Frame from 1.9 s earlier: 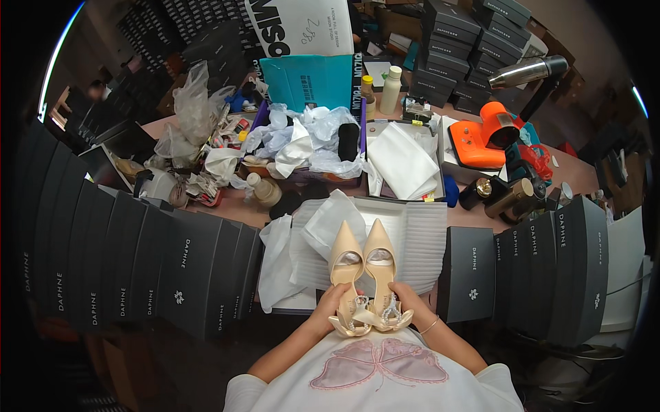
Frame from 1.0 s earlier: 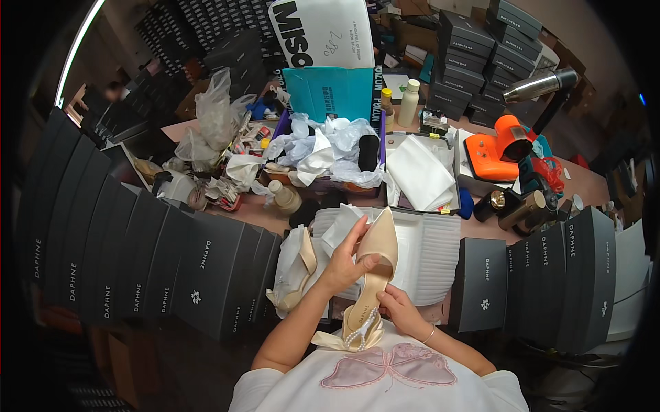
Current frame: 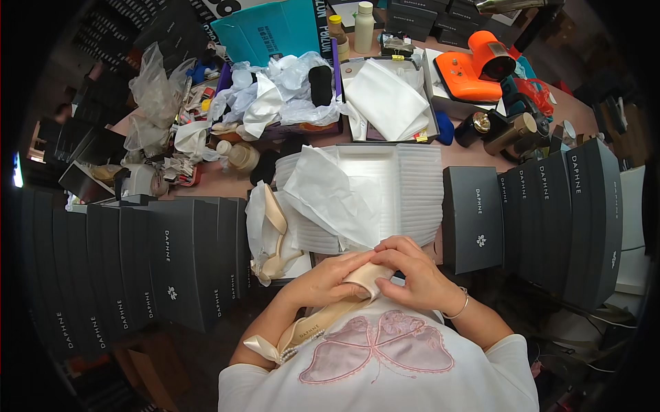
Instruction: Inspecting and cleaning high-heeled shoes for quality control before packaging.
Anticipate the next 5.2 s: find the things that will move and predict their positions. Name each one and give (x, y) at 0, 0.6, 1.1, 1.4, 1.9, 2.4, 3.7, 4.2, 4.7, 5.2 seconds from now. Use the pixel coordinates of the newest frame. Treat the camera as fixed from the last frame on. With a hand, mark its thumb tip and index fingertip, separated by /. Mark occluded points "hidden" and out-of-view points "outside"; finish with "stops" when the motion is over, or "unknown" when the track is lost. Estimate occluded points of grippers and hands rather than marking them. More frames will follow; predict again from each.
cream satin high-heeled shoe: (335, 307) (338, 305) (337, 303) (337, 302) (336, 295) (336, 294) (335, 293) (334, 287) (313, 209) (321, 230)
left hand: (365, 294)/(378, 252) (369, 293)/(383, 255) (368, 290)/(381, 252) (368, 290)/(379, 249) (359, 284)/(370, 245) (359, 284)/(368, 245) (357, 281)/(365, 241) (352, 273)/(358, 232) (298, 183)/(267, 158) (277, 189)/(289, 180)
right hand: (382, 283)/(377, 261) (387, 272)/(383, 261) (383, 274)/(382, 259) (385, 267)/(382, 253) (368, 286)/(371, 270) (366, 291)/(372, 275) (364, 288)/(366, 272) (367, 285)/(368, 270) (349, 260)/(340, 226) (352, 283)/(342, 249)

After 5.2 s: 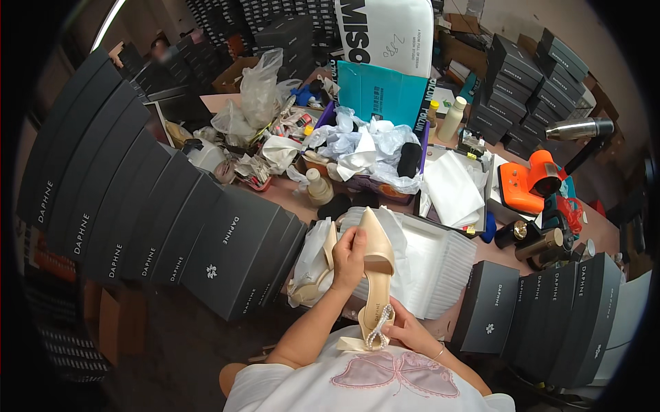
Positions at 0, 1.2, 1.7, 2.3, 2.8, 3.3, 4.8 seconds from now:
cream satin high-heeled shoe: (325, 266) (340, 265) (382, 285) (381, 277) (376, 272) (369, 271) (375, 273)
cream satin high-heeled shoe: (377, 276) (413, 278) (416, 292) (416, 283) (414, 278) (406, 276) (405, 280)
left hand: (360, 229)/(366, 227) (338, 284)/(341, 279) (373, 303)/(374, 290) (372, 296)/(370, 278) (368, 293)/(365, 273) (362, 293)/(359, 274) (369, 294)/(366, 277)
right hand: (384, 327)/(383, 298) (411, 298)/(416, 288) (416, 320)/(424, 299) (413, 314)/(428, 288) (411, 310)/(427, 281) (402, 308)/(416, 282) (403, 308)/(411, 291)

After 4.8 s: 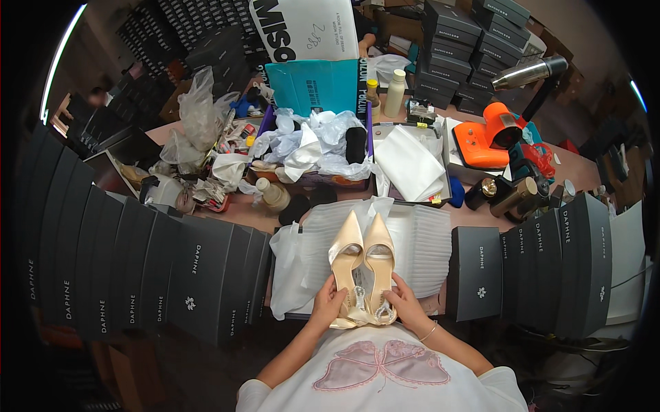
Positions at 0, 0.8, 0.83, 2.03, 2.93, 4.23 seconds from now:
cream satin high-heeled shoe: (346, 266) (302, 251) (303, 252) (305, 259) stops
cream satin high-heeled shoe: (379, 266) (357, 260) (356, 262) (327, 325) (333, 309) (305, 327)
small white wiping cloth: (302, 152) (302, 152) (302, 152) (302, 152) (336, 226) (330, 278)
left hand: (345, 288)/(339, 272) (301, 272)/(299, 257) (301, 272)/(299, 257) (335, 285)/(354, 276) (319, 234)/(332, 228) (311, 291)/(321, 276)
right hand: (384, 294)/(389, 274) (367, 295)/(370, 267) (367, 295)/(370, 267) (347, 206)/(343, 199) (359, 239)/(353, 231) (329, 291)/(322, 279)

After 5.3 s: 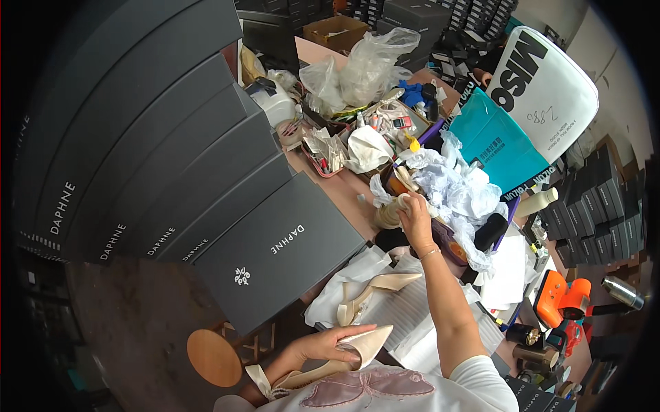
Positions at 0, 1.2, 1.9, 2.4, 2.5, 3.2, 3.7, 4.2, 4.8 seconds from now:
cream satin high-heeled shoe: (332, 363) (360, 380) (377, 389) (378, 388) (377, 389) stops
small white wiping cloth: (404, 200) (448, 380) (453, 408) (450, 401) (450, 398) hidden hidden hidden hidden
left hand: (357, 359)/(374, 326) (382, 383)/(408, 353) (398, 396)/(431, 368) (401, 398)/(428, 370) (400, 398)/(427, 372) stops
right hand: (398, 212)/(404, 196) (449, 364)/(450, 355) (414, 399)/(424, 393) (412, 393)/(421, 387) (410, 393)/(417, 388) (415, 400)/(419, 393) (413, 402)/(416, 399) (408, 400)/(412, 395) (414, 402)/(417, 395)

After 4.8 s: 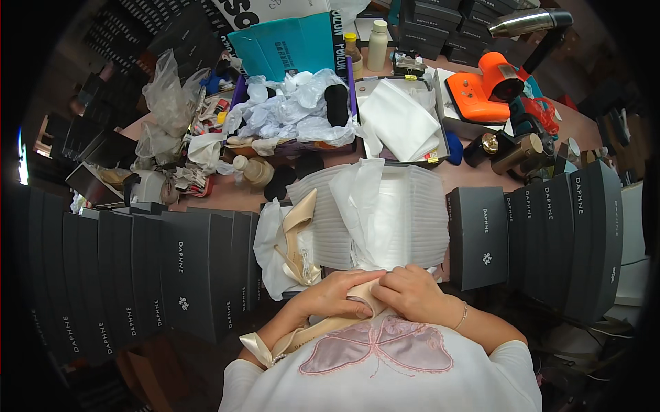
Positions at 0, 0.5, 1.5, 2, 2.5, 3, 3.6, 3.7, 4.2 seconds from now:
cream satin high-heeled shoe: (336, 319) (336, 319) (336, 318) (337, 319) (335, 316) (337, 319) (336, 318) (337, 311) (356, 228)
small white wiping cloth: hidden hidden hidden hidden (393, 273) (397, 269) (401, 264) (406, 285) (379, 210)
right hand: (388, 301)/(380, 293) (386, 300)/(380, 292) (392, 304)/(383, 296) (391, 300)/(384, 296) (400, 289)/(396, 281) (383, 287)/(385, 281) (402, 267)/(402, 259) (402, 271)/(401, 263) (378, 200)/(380, 192)

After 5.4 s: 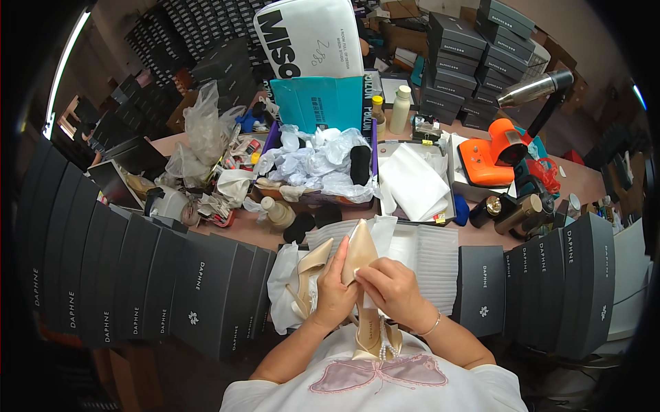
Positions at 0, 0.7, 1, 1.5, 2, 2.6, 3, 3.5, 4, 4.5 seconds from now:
cream satin high-heeled shoe: (365, 286) (376, 279) (409, 236) (451, 188) (458, 161) (461, 156) stops
small white wiping cloth: (358, 274) (377, 267) (462, 221) hidden hidden hidden hidden hidden hidden hidden
left hand: (360, 274)/(347, 237) (377, 264)/(362, 224) (416, 214)/(405, 178) (456, 170)/(442, 144) (461, 143)/(450, 122) (466, 135)/(456, 119) (466, 129)/(454, 117) (468, 129)/(459, 120) (465, 123)/(463, 121) (463, 124)/(464, 121)
right hand: (363, 276)/(363, 268) (383, 273)/(387, 266) (463, 195)/(466, 194) (468, 165)/(476, 162) (465, 172)/(446, 170) (465, 167)/(450, 163) (463, 165)/(448, 161) (461, 166)/(449, 163) (457, 171)/(447, 165) (455, 173)/(447, 167)

